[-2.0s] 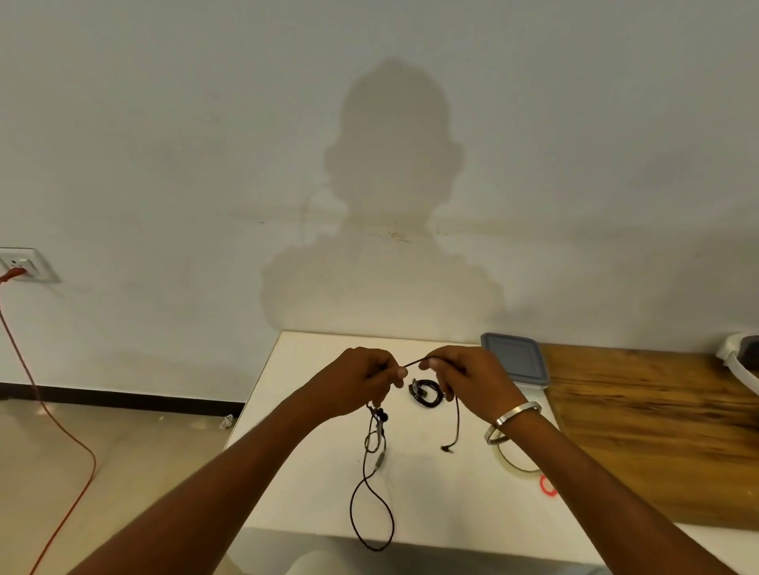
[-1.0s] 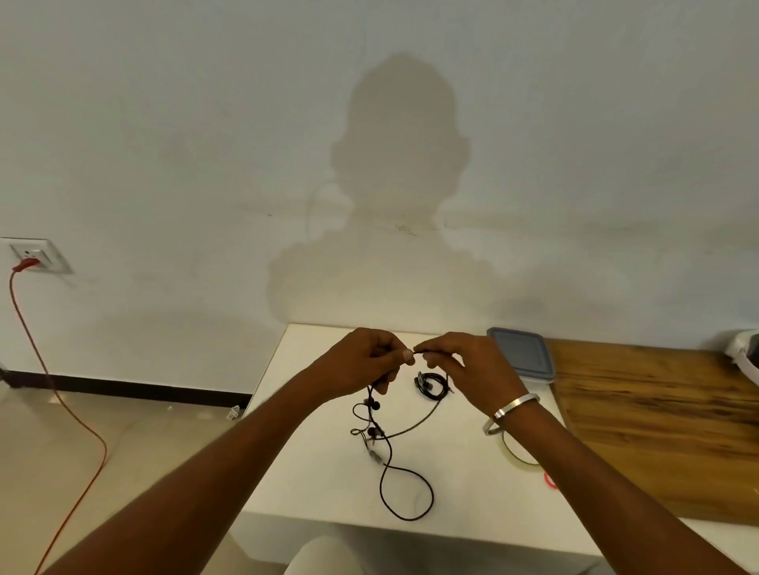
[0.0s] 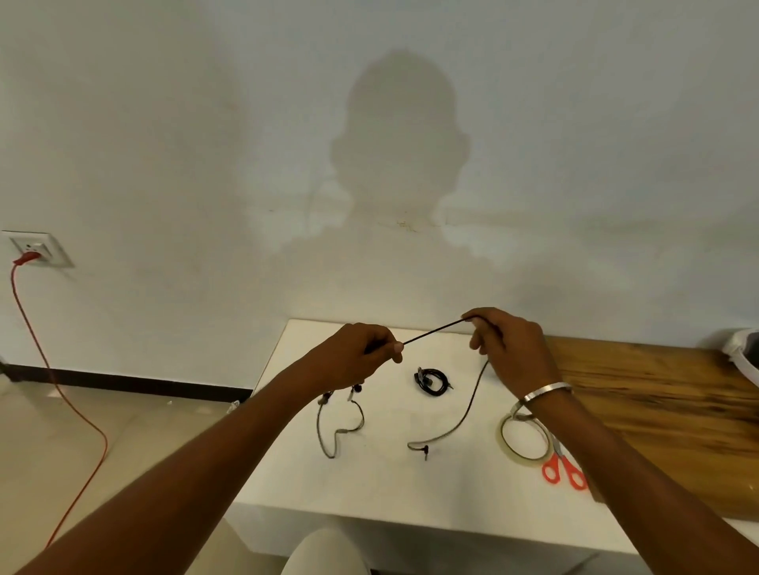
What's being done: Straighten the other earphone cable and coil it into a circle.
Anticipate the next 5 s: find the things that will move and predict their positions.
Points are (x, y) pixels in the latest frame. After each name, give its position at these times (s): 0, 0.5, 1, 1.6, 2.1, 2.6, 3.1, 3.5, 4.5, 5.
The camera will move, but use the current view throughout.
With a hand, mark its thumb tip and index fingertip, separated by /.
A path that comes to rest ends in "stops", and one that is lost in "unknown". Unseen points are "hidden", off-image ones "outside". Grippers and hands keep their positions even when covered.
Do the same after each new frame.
black wired earphones with inline remote: (421, 337) (431, 351) (425, 342) (412, 411) (437, 341) (424, 409) (431, 344) (409, 425) (438, 428) (426, 442)
left hand: (402, 341)/(398, 359) (412, 340)/(407, 358) (398, 346)/(391, 364) (416, 354)/(404, 370) (391, 355)/(386, 372) (416, 360)/(413, 371) (391, 368)/(388, 383) (407, 366)/(404, 380) (376, 366)/(372, 386) (399, 374)/(394, 389)
right hand: (479, 317)/(465, 317) (424, 363)/(419, 336) (462, 331)/(452, 335) (414, 372)/(409, 359) (479, 332)/(470, 340) (410, 369)/(407, 365) (464, 335)/(456, 344) (410, 387)/(406, 361) (473, 360)/(467, 365) (415, 374)/(408, 380)

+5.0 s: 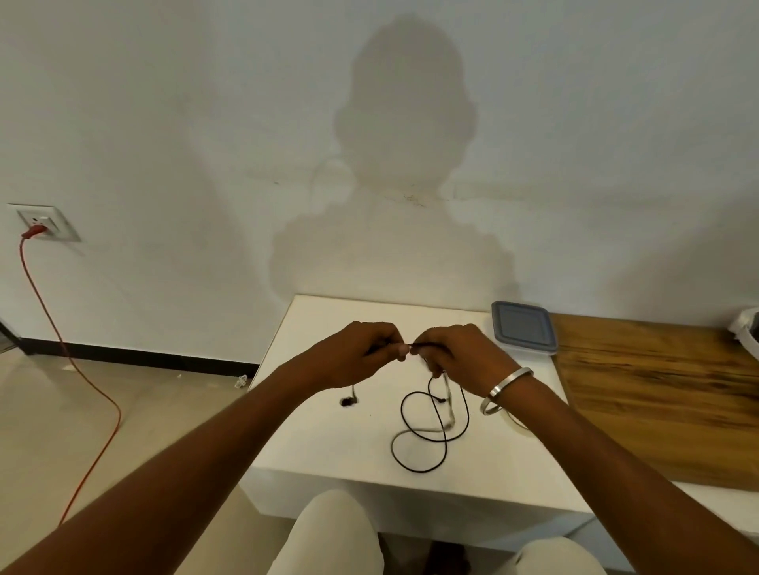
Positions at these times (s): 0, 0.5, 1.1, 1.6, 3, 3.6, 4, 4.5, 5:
black wired earphones with inline remote: (432, 409) (433, 402) (424, 397) (421, 400) (395, 376) (417, 354) (405, 322) (392, 320) (394, 330)
left hand: (406, 343)/(401, 358) (398, 363)/(403, 380) (416, 312)/(432, 316) (405, 342)/(418, 359) (396, 325)/(417, 333) (418, 326)/(447, 351) (396, 298)/(435, 306) (374, 293)/(409, 296) (385, 305)/(418, 317)
right hand: (421, 344)/(414, 350) (464, 314)/(454, 321) (424, 363)/(415, 374) (407, 369)/(400, 377) (403, 388)/(391, 395) (435, 321)/(430, 330) (407, 374)/(396, 379) (403, 394)/(384, 391) (406, 387)/(391, 390)

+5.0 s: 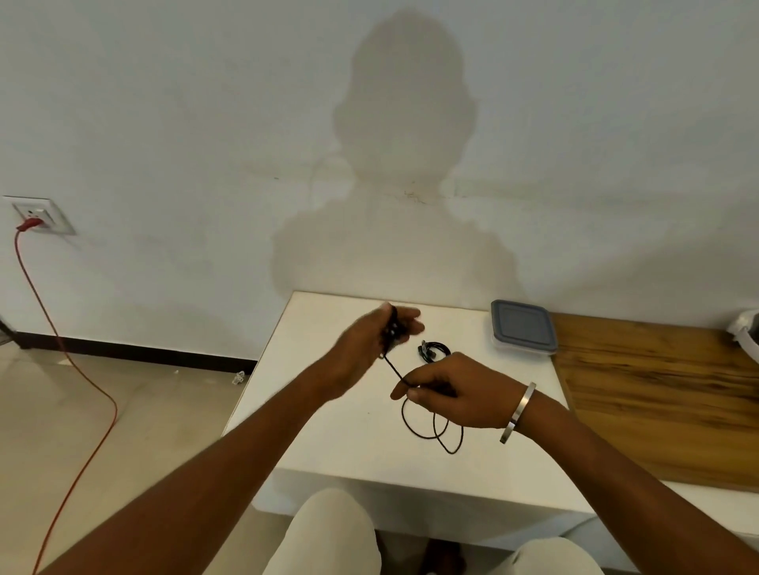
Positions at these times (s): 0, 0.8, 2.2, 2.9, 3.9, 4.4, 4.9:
black wired earphones with inline remote: (394, 328) (416, 352) (398, 377) (390, 314) (399, 381) (395, 332) (398, 322)
left hand: (385, 303)/(418, 316) (412, 318)/(454, 345) (409, 340)/(426, 384) (385, 282)/(418, 297) (420, 357)/(425, 382) (398, 306)/(405, 318) (403, 314)/(419, 325)
right hand: (406, 386)/(390, 388) (436, 352)/(428, 366) (429, 335)/(423, 327) (410, 387)/(401, 391) (431, 330)/(421, 327) (403, 372)/(398, 372) (390, 393)/(381, 375)

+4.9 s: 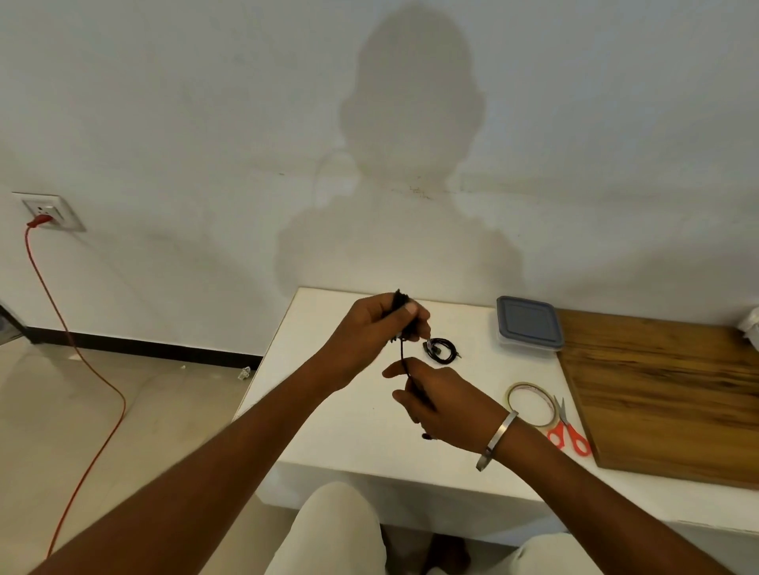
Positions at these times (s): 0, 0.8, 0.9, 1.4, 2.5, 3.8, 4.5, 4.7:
black wired earphones with inline remote: (403, 318) (391, 387) (396, 384) (412, 362) (410, 359) (414, 364) (405, 363) (406, 366)
left hand: (408, 309)/(424, 320) (418, 352)/(401, 386) (416, 353)/(393, 379) (407, 331)/(382, 354) (416, 322)/(400, 354) (418, 319)/(417, 357) (410, 319)/(406, 355) (413, 323)/(407, 360)
right hand: (395, 388)/(386, 370) (431, 343)/(426, 345) (440, 336)/(432, 338) (418, 359)/(411, 346) (425, 354)/(414, 342) (430, 361)/(432, 342) (417, 378)/(407, 361) (416, 381)/(404, 366)

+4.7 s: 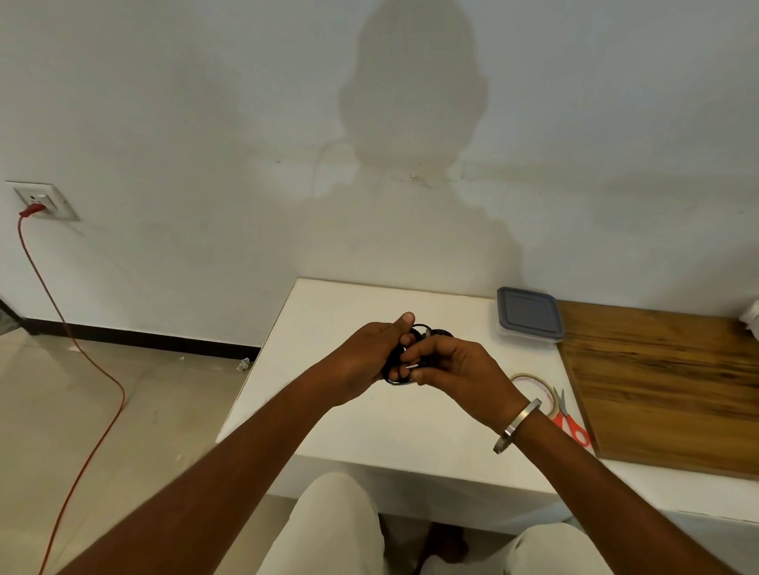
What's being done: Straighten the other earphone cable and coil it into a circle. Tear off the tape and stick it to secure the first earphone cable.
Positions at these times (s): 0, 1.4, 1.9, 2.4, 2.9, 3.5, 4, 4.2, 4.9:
black wired earphones with inline remote: (404, 357) (393, 357) (376, 363) (377, 358) stops
roll of tape: (533, 395) (533, 395) (533, 395) (533, 395) (533, 395) (533, 395) (533, 395) (531, 392) (481, 336)
orange-handled scissors: (566, 420) (566, 420) (566, 420) (566, 420) (566, 420) (566, 420) (566, 420) (565, 413) (543, 381)
left hand: (412, 313)/(406, 351) (383, 332)/(394, 355) (362, 356)/(363, 354) (368, 359)/(365, 354) (385, 354)/(373, 347) (447, 350)/(452, 338) (538, 417)/(536, 394) (532, 407)/(535, 398) (476, 360)/(478, 355)
right hand: (415, 372)/(403, 357) (405, 352)/(400, 349) (384, 350)/(385, 348) (386, 346)/(385, 343) (391, 345)/(394, 341) (497, 362)/(494, 353) (564, 412)/(576, 403) (557, 419)/(570, 408) (518, 395)/(528, 388)

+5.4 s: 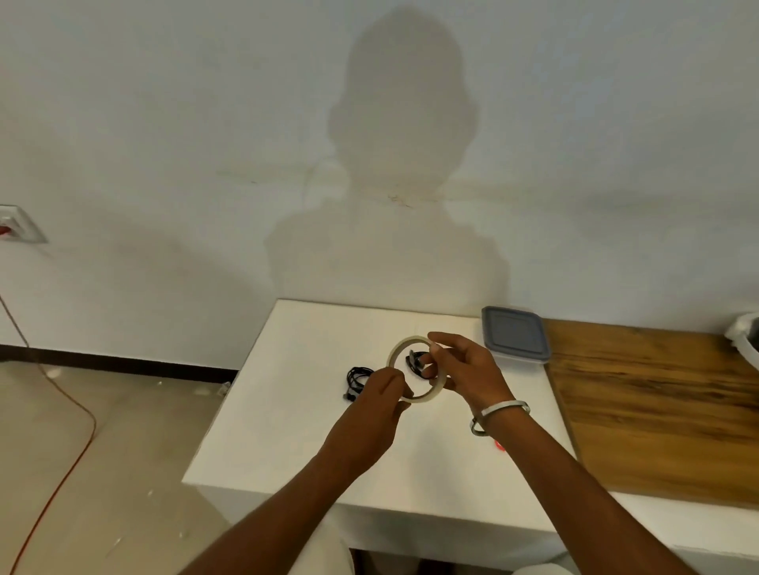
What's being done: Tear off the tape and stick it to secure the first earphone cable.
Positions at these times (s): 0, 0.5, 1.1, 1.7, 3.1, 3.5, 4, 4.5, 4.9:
roll of tape: (416, 369) (407, 386) (407, 405) (408, 413) (407, 463) (404, 469) (404, 463) (411, 473) (413, 477)
left hand: (407, 402)/(408, 397) (386, 413)/(392, 404) (384, 428)/(393, 426) (427, 402)/(412, 379) (432, 470)/(423, 419) (432, 442)/(420, 424) (427, 466)/(433, 431) (438, 481)/(449, 436) (441, 489)/(450, 433)
right hand: (435, 345)/(426, 339) (422, 346)/(411, 338) (416, 365)/(409, 366) (417, 385)/(416, 384) (428, 415)/(429, 417) (427, 414)/(426, 416) (430, 411)/(428, 414) (445, 417)/(441, 424) (449, 419)/(446, 424)

